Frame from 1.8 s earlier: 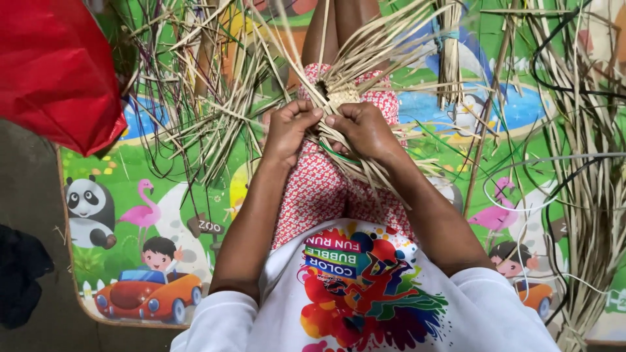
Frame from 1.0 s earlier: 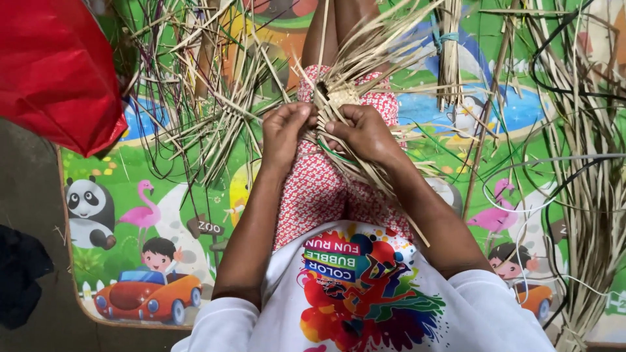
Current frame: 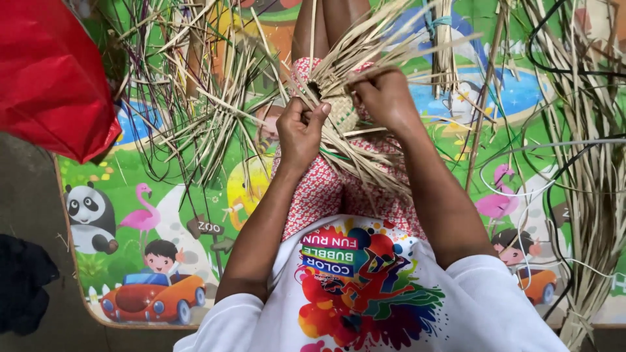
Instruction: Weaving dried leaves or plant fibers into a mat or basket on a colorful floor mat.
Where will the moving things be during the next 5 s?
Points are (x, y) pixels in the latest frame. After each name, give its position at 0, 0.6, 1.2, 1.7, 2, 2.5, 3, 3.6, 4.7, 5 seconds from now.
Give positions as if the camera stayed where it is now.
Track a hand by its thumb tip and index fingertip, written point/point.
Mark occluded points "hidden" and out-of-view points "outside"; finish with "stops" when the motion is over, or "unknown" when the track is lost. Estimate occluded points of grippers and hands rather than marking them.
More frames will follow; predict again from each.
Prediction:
partly woven straw basket: (337, 108) (335, 110) (338, 112) (337, 112) (339, 111) (329, 107) (326, 105) (322, 106) (323, 110) (325, 112)
left hand: (326, 105)/(317, 115) (326, 109)/(322, 111) (329, 112)/(325, 111) (329, 109)/(325, 111) (330, 104)/(325, 109) (299, 90)/(319, 110) (309, 103)/(304, 95) (303, 116)/(302, 112) (311, 121)/(312, 120) (312, 124)/(316, 116)
right hand: (353, 85)/(352, 104) (325, 92)/(335, 82) (325, 101)/(327, 97) (319, 79)/(323, 79) (259, 247)/(255, 239) (310, 149)/(329, 78) (309, 140)/(338, 83) (307, 139)/(333, 82) (314, 107)/(307, 95) (317, 89)/(318, 88)

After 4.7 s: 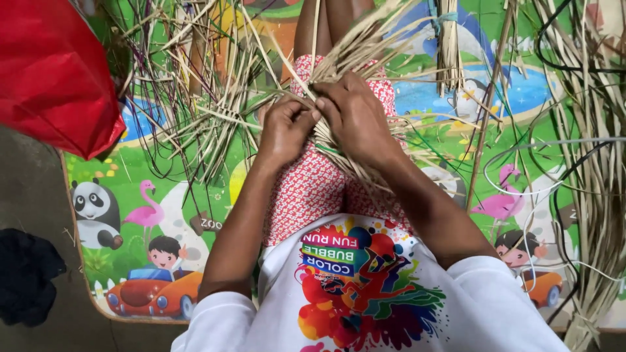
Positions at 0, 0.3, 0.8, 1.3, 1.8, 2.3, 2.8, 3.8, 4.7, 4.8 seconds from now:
partly woven straw basket: (329, 106) (330, 107) (331, 107) (336, 106) (341, 106) (342, 106) (336, 102) (343, 106) (344, 107) (348, 97)
left hand: (316, 116)/(318, 115) (317, 119)/(322, 111) (316, 117)/(321, 111) (318, 119)/(318, 116) (322, 119)/(327, 119) (320, 122)/(318, 127) (316, 116)/(317, 110) (327, 116)/(326, 128) (338, 114)/(326, 128) (341, 103)/(329, 116)
right hand: (319, 103)/(313, 90) (323, 84)/(324, 83) (320, 105)/(315, 102) (328, 136)/(323, 144) (338, 127)/(338, 131) (314, 117)/(308, 126) (332, 133)/(326, 139) (321, 114)/(321, 122) (343, 131)/(352, 146) (333, 127)/(349, 147)

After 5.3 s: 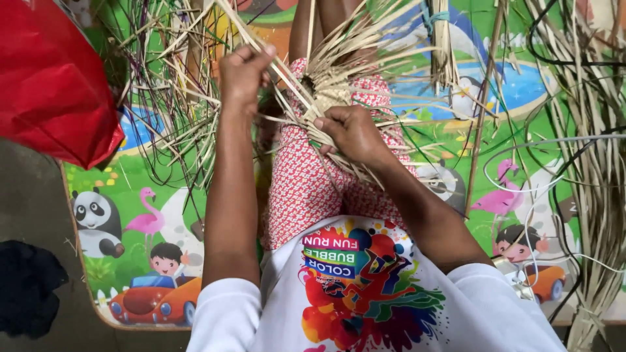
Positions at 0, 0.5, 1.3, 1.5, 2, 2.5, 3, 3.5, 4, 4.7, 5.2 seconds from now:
partly woven straw basket: (331, 98) (336, 96) (338, 97) (336, 95) (335, 91) (336, 94) (338, 93) (337, 94) (332, 88) (322, 71) (339, 91)
left hand: (271, 51)/(268, 61) (313, 116)/(315, 107) (316, 116)/(315, 112) (300, 114)/(302, 111) (306, 115)/(307, 119) (314, 109)/(309, 103) (309, 117)/(320, 112) (316, 106)/(316, 109) (321, 91)/(321, 104) (293, 61)/(293, 75) (325, 93)/(321, 106)
right hand: (317, 124)/(332, 141) (327, 120)/(331, 134) (322, 125)/(326, 134) (324, 124)/(328, 131) (326, 116)/(330, 124) (324, 121)/(326, 127) (328, 108)/(328, 125) (329, 125)/(328, 125) (319, 130)/(329, 128) (367, 129)/(362, 110) (382, 140)/(379, 134)

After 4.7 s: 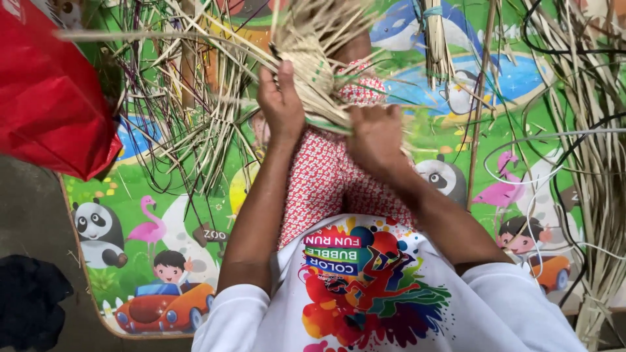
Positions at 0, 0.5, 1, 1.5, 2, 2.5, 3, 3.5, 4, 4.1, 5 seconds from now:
partly woven straw basket: (312, 73) (330, 91) (331, 96) (337, 96) (327, 96) (325, 96) (323, 101) (322, 101) (329, 95) (322, 97) (320, 106)
left hand: (283, 65)/(283, 79) (316, 94)/(313, 107) (320, 101)/(318, 112) (318, 113)/(317, 112) (321, 87)/(313, 110) (297, 98)/(296, 92) (308, 109)/(305, 108) (302, 112)/(304, 111) (306, 114)/(309, 116) (310, 116)/(313, 109) (309, 120)/(307, 125)
right hand: (361, 128)/(354, 110) (373, 136)/(370, 131) (333, 79)/(351, 102) (276, 136)/(275, 144) (302, 148)/(333, 76) (304, 145)/(339, 80) (304, 142)/(334, 79) (305, 144)/(333, 81) (307, 133)/(301, 128) (309, 97)/(302, 87) (316, 96)/(312, 97)

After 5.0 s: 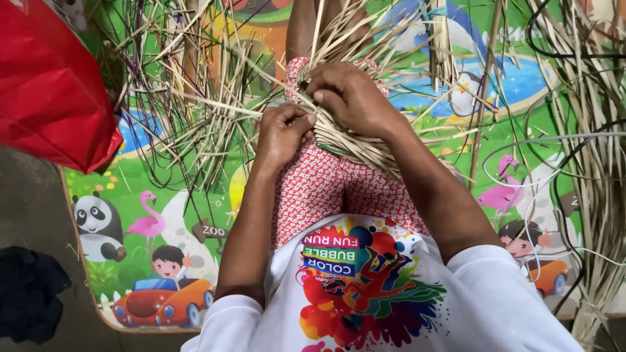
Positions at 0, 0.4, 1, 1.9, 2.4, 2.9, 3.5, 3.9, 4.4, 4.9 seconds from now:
partly woven straw basket: (325, 106) (327, 96) (336, 100) (335, 98) (337, 98) (340, 100) (342, 100) (338, 99) (337, 97) (336, 90)
left hand: (312, 120)/(310, 125) (310, 117)/(315, 112) (317, 113)/(319, 112) (312, 113)/(320, 107) (321, 108)/(319, 114) (320, 116)/(330, 106) (323, 107)/(324, 103) (323, 106)/(321, 109) (312, 91)/(309, 92) (306, 110)/(304, 104)
right hand: (321, 96)/(317, 97) (314, 111)/(315, 119) (330, 118)/(339, 126) (330, 124)/(335, 129) (343, 120)/(351, 123) (341, 90)/(345, 104) (356, 131)/(364, 141) (333, 125)/(354, 114) (325, 121)/(335, 132) (326, 113)/(333, 124)

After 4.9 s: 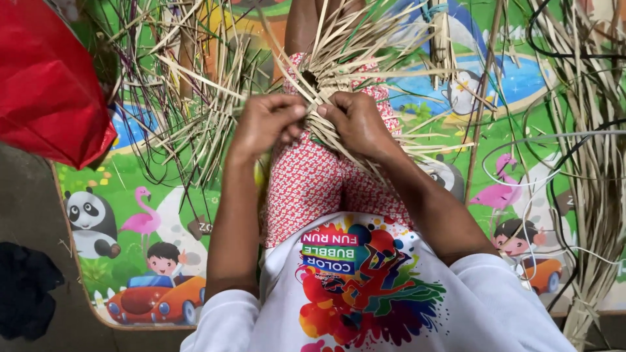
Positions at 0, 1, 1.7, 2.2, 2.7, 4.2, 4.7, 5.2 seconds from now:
partly woven straw basket: (333, 89) (331, 88) (330, 88) (331, 88) (332, 88) (331, 88) (324, 84) (338, 100)
left hand: (302, 109)/(300, 102) (304, 105)/(299, 104) (312, 104)/(310, 112) (314, 107)/(307, 100) (310, 106)/(317, 109) (320, 92)/(318, 103) (302, 73)/(304, 86) (327, 104)/(323, 116)
right hand: (322, 111)/(329, 123) (321, 114)/(330, 121) (320, 113)/(332, 120) (318, 115)/(329, 122) (324, 108)/(330, 123) (318, 120)/(325, 127) (388, 141)/(398, 142) (357, 98)/(349, 90)

